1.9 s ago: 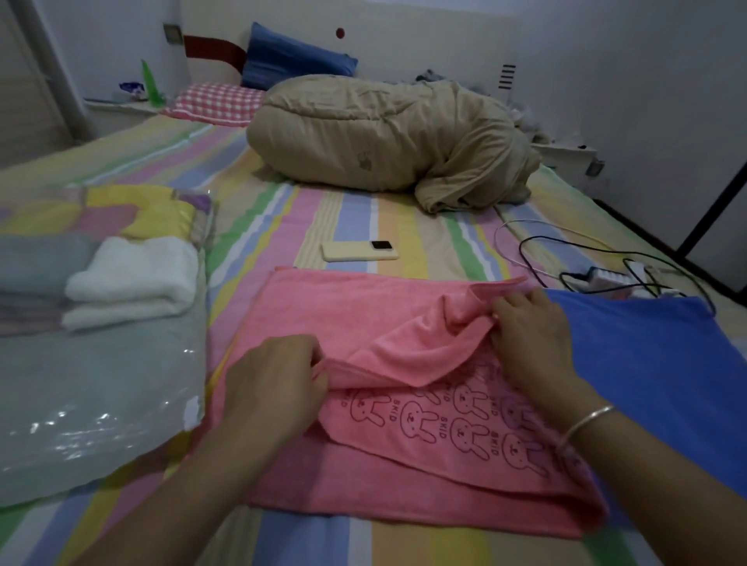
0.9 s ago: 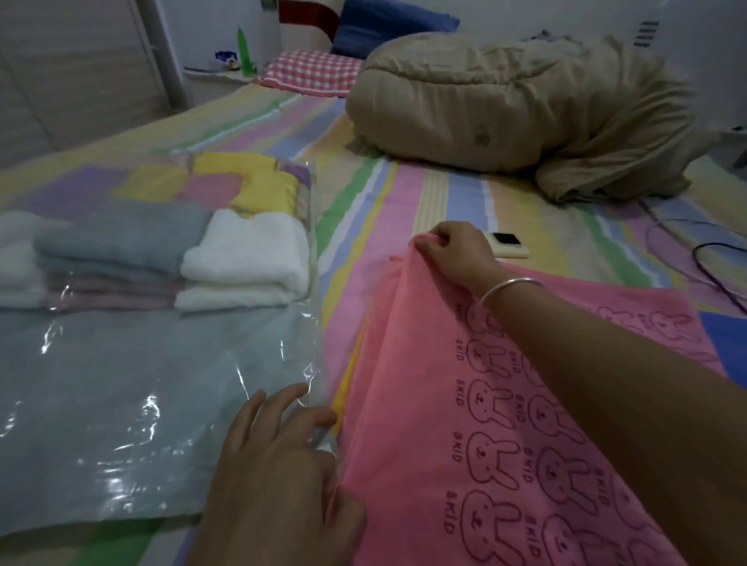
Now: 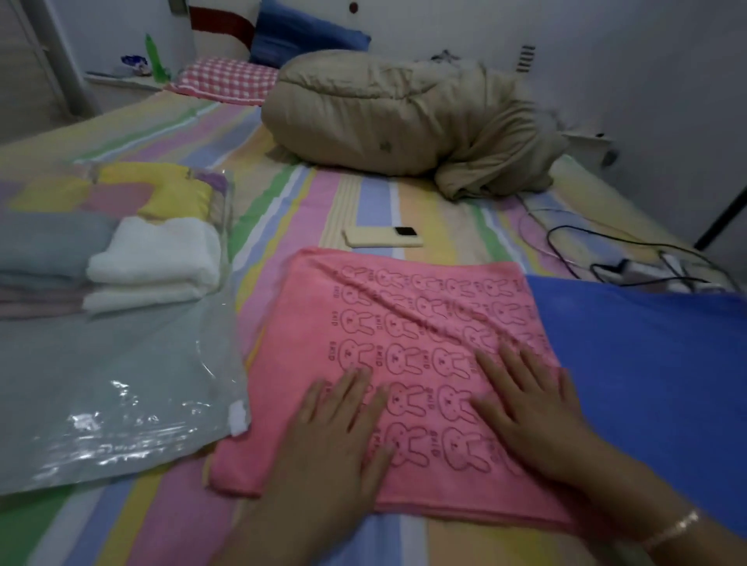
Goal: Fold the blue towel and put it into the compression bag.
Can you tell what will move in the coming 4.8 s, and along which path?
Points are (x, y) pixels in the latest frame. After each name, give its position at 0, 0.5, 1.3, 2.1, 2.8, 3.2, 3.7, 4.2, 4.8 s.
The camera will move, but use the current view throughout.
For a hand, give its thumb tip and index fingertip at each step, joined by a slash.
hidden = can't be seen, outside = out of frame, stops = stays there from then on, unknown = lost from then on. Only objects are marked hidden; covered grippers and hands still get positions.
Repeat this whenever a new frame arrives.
pink bunny-print towel: (409, 362) (438, 378) (443, 383) (513, 513) (441, 388) (427, 387) (436, 386) (416, 391) (357, 366)
left hand: (389, 437)/(383, 392) (384, 497)/(373, 432) (290, 487)/(311, 454) (194, 480)/(224, 515) (297, 290)/(273, 310) (297, 310)/(286, 290) (463, 404)/(440, 344) (353, 423)/(348, 385) (269, 347)/(287, 338)
right hand: (491, 402)/(481, 343) (603, 516)/(596, 474) (594, 561)/(583, 518) outside (592, 317)/(591, 322) (558, 331)/(564, 337) (557, 394)/(566, 414) (533, 411)/(543, 389) (333, 446)/(307, 392)

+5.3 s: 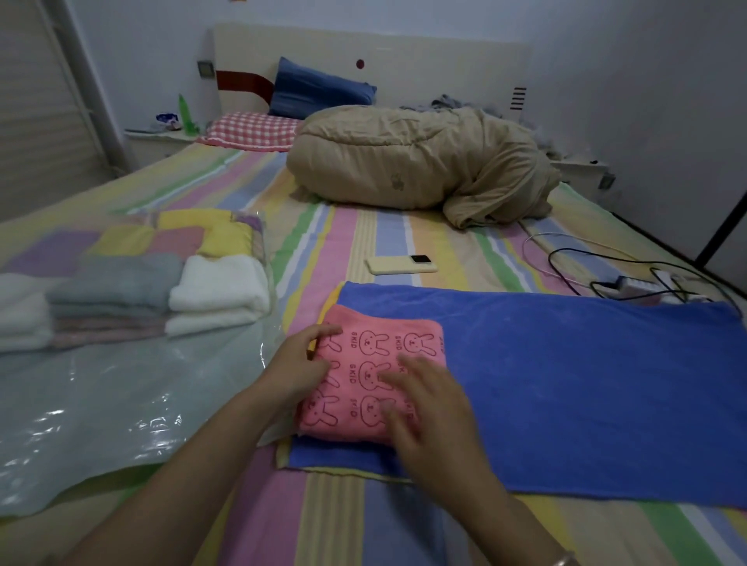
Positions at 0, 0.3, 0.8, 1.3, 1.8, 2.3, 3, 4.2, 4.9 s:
pink bunny-print towel: (373, 376) (375, 375) (453, 397) (413, 391) (421, 388) (433, 372) (143, 443) (73, 392) (77, 403)
clear plastic compression bag: (134, 344) (134, 344) (134, 344) (134, 344) (111, 343) (150, 341) (179, 331) (137, 342) (131, 357)
left hand: (320, 362)/(344, 329) (317, 359)/(327, 323) (469, 427)/(444, 384) (268, 416)/(272, 395) (218, 386)/(211, 399) (299, 357)/(305, 341) (37, 381)/(23, 381) outside outside
right hand: (384, 402)/(379, 373) (414, 380)/(450, 361) (503, 406)/(456, 379) (369, 449)/(409, 413) (423, 433)/(426, 405) (444, 416)/(441, 384) (158, 535)/(124, 468) (48, 351)/(54, 375) (68, 405)/(83, 355)

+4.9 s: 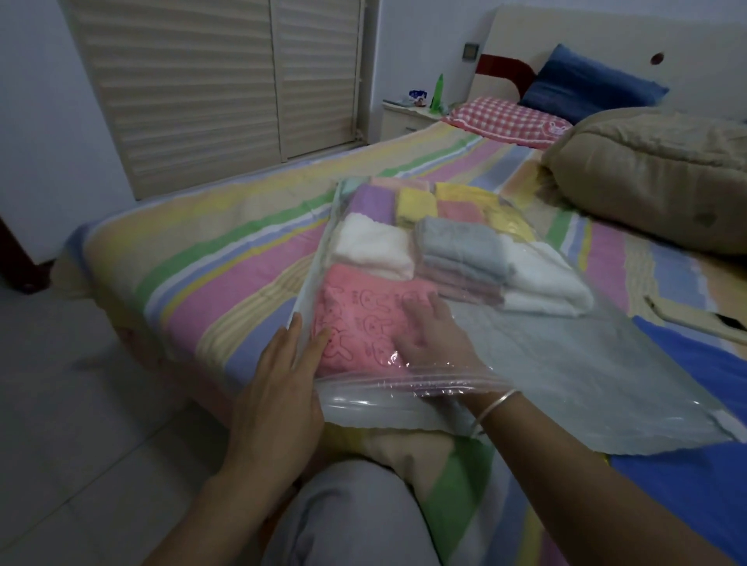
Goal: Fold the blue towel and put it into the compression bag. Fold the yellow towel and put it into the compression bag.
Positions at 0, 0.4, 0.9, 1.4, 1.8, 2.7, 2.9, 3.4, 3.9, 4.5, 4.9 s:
pink bunny-print towel: (371, 324) (369, 325) (362, 299) stops
blue bunny-print towel: (694, 467) (694, 467) (694, 467) (694, 467) (694, 467) (694, 467) outside outside outside (716, 487) (734, 495)
clear plastic compression bag: (467, 315) (477, 318) (477, 318) (514, 321) (507, 318) (525, 329) stops
left hand: (303, 385)/(325, 319) (293, 424)/(318, 361) (664, 539)/(687, 479) (638, 415)/(620, 378) (568, 436)/(567, 419) outside outside outside outside outside outside
right hand: (397, 330)/(408, 293) (400, 336)/(421, 302) outside/(745, 551) outside outside unknown

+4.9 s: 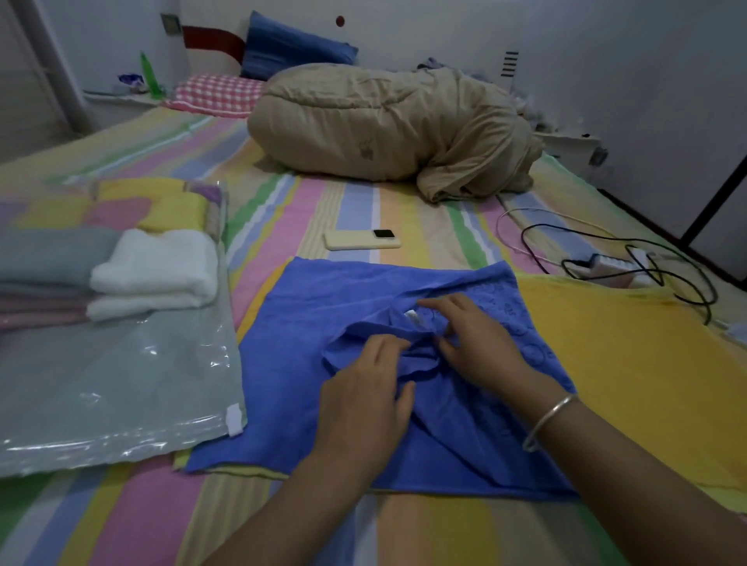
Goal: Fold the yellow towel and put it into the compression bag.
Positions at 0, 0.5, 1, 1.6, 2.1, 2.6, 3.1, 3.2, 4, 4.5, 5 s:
blue bunny-print towel: (397, 368) (401, 380) (404, 374) (389, 377) (389, 372) (385, 360) (391, 360) (392, 359) (396, 356) (402, 357) (398, 399)
left hand: (412, 372)/(407, 340) (262, 388)/(279, 387) (317, 382)/(303, 381) (228, 389)/(228, 389) (191, 433)/(228, 420) (227, 466)/(261, 439) (233, 453)/(242, 444) (246, 449)/(247, 440) (301, 439)/(316, 431) (256, 445)/(256, 447) outside/(231, 554)
right hand: (436, 332)/(417, 300) (357, 248)/(352, 244) (316, 263)/(316, 266) (303, 235)/(303, 241) (406, 332)/(397, 312) (529, 475)/(518, 445) (570, 504)/(560, 471) (569, 503)/(556, 467) (610, 483)/(608, 480) (624, 490)/(618, 485) outside/(598, 562)

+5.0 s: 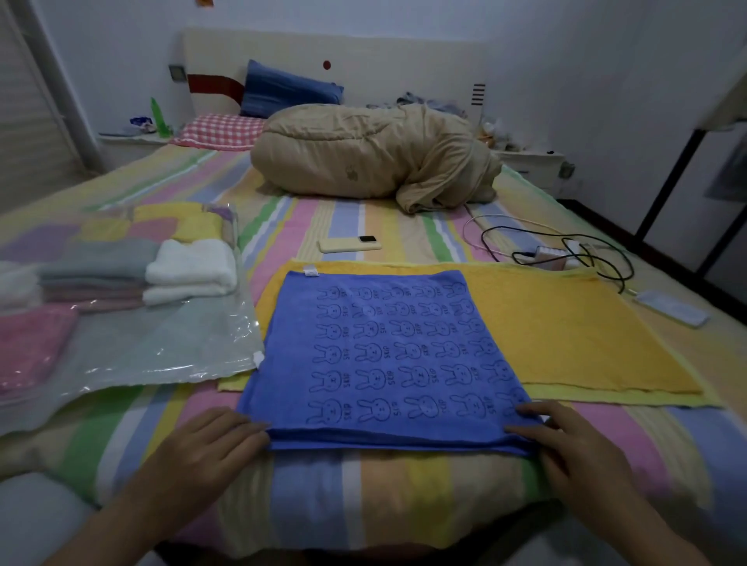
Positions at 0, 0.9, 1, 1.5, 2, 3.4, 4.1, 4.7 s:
blue bunny-print towel: (379, 356) (397, 362) (396, 360) (386, 336) (393, 339) (326, 330) (358, 335) (344, 330)
left hand: (253, 435)/(262, 435) (239, 381)/(244, 374) (247, 369)/(251, 364) (293, 280)/(291, 283) (312, 290)/(313, 270) (281, 325)/(294, 306) (320, 348)/(315, 305) (173, 388)/(177, 371)
right hand: (541, 449)/(507, 430) (590, 380)/(578, 387) (577, 366)/(563, 373) (484, 286)/(486, 293) (475, 317)/(500, 345) (363, 320)/(380, 324) (392, 324)/(377, 325) (336, 367)/(350, 347)

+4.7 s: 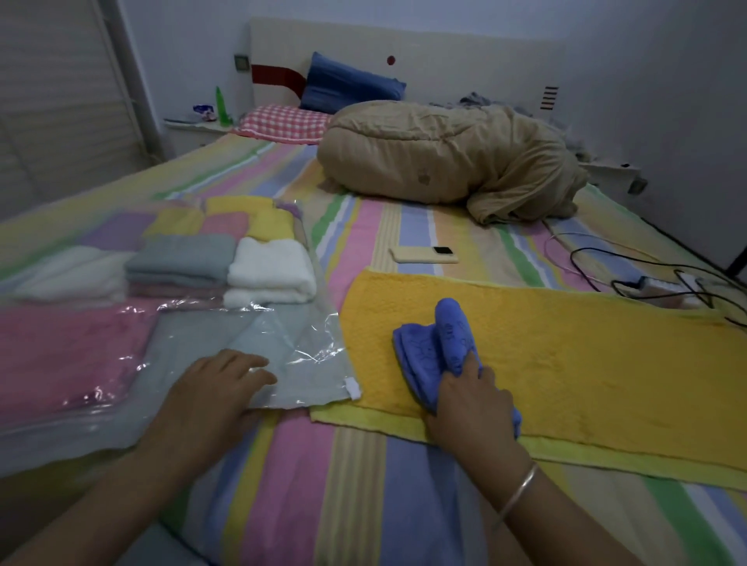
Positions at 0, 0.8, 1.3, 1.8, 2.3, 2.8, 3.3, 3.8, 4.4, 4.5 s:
blue bunny-print towel: (444, 362) (458, 367) (364, 429) (76, 483) (113, 350) (115, 338) (74, 334) (90, 345) (112, 353) (112, 353)
clear plastic compression bag: (175, 321) (213, 315) (222, 316) (244, 304) (251, 297) (232, 310) (219, 308) (207, 309) (221, 319) (215, 317)
left hand: (263, 412)/(264, 391) (312, 395)/(313, 366) (178, 437)/(212, 390) (142, 327)/(146, 307) (111, 308)/(126, 288) (36, 351)/(95, 353) (52, 363)/(100, 365) (68, 372)/(113, 369) (331, 369)/(340, 333) (315, 375)/(328, 357)
right hand: (435, 405)/(448, 382) (470, 397)/(472, 389) (397, 412)/(410, 426) (219, 471)/(219, 440) (189, 342)/(177, 316) (197, 313)/(186, 317) (105, 336)/(113, 346) (74, 383)/(114, 352) (400, 408)/(396, 393) (425, 416)/(421, 399)

